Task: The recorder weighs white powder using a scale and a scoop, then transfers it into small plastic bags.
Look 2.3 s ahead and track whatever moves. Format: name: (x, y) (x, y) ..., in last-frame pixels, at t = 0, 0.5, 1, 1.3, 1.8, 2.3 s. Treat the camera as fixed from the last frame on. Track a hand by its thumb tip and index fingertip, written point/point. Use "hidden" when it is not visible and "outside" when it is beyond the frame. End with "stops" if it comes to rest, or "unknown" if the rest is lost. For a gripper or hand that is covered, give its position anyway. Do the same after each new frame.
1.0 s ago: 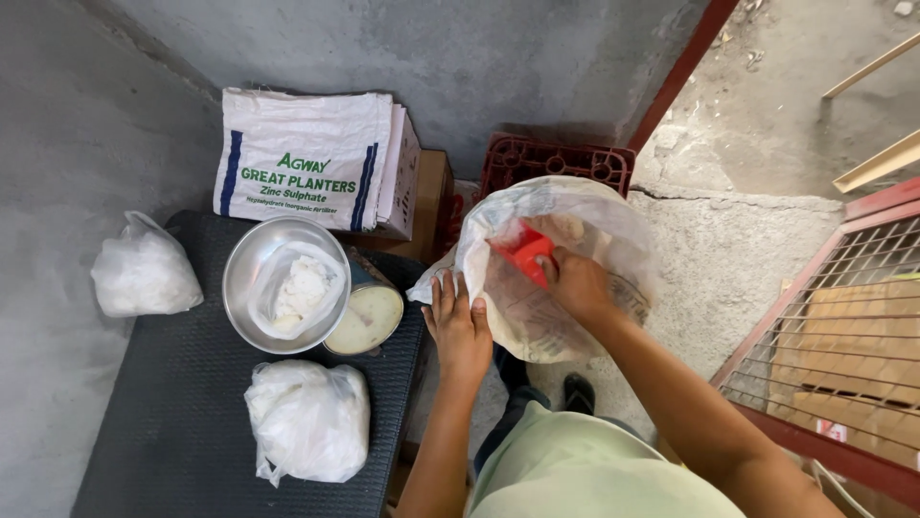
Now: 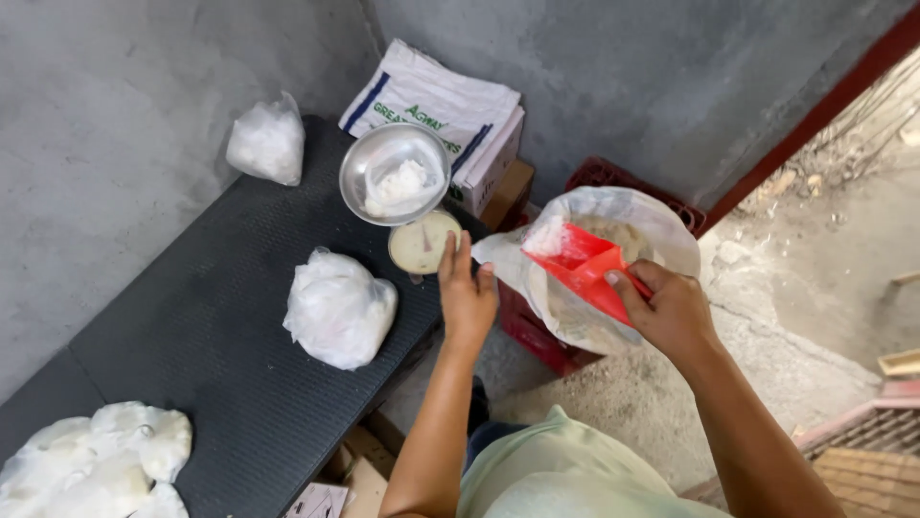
red plastic scoop: (581, 266) (437, 183) (406, 175) (466, 164) (608, 265) (611, 273)
left hand: (487, 267)/(465, 233) (410, 226)/(385, 198) (395, 218)/(371, 190) (417, 207)/(388, 173) (565, 236)/(557, 204) (587, 221)/(593, 186)
right hand: (613, 276)/(626, 278) (448, 189)/(473, 186) (408, 188)/(430, 181) (486, 168)/(508, 170) (651, 271)/(645, 280) (613, 286)/(625, 292)

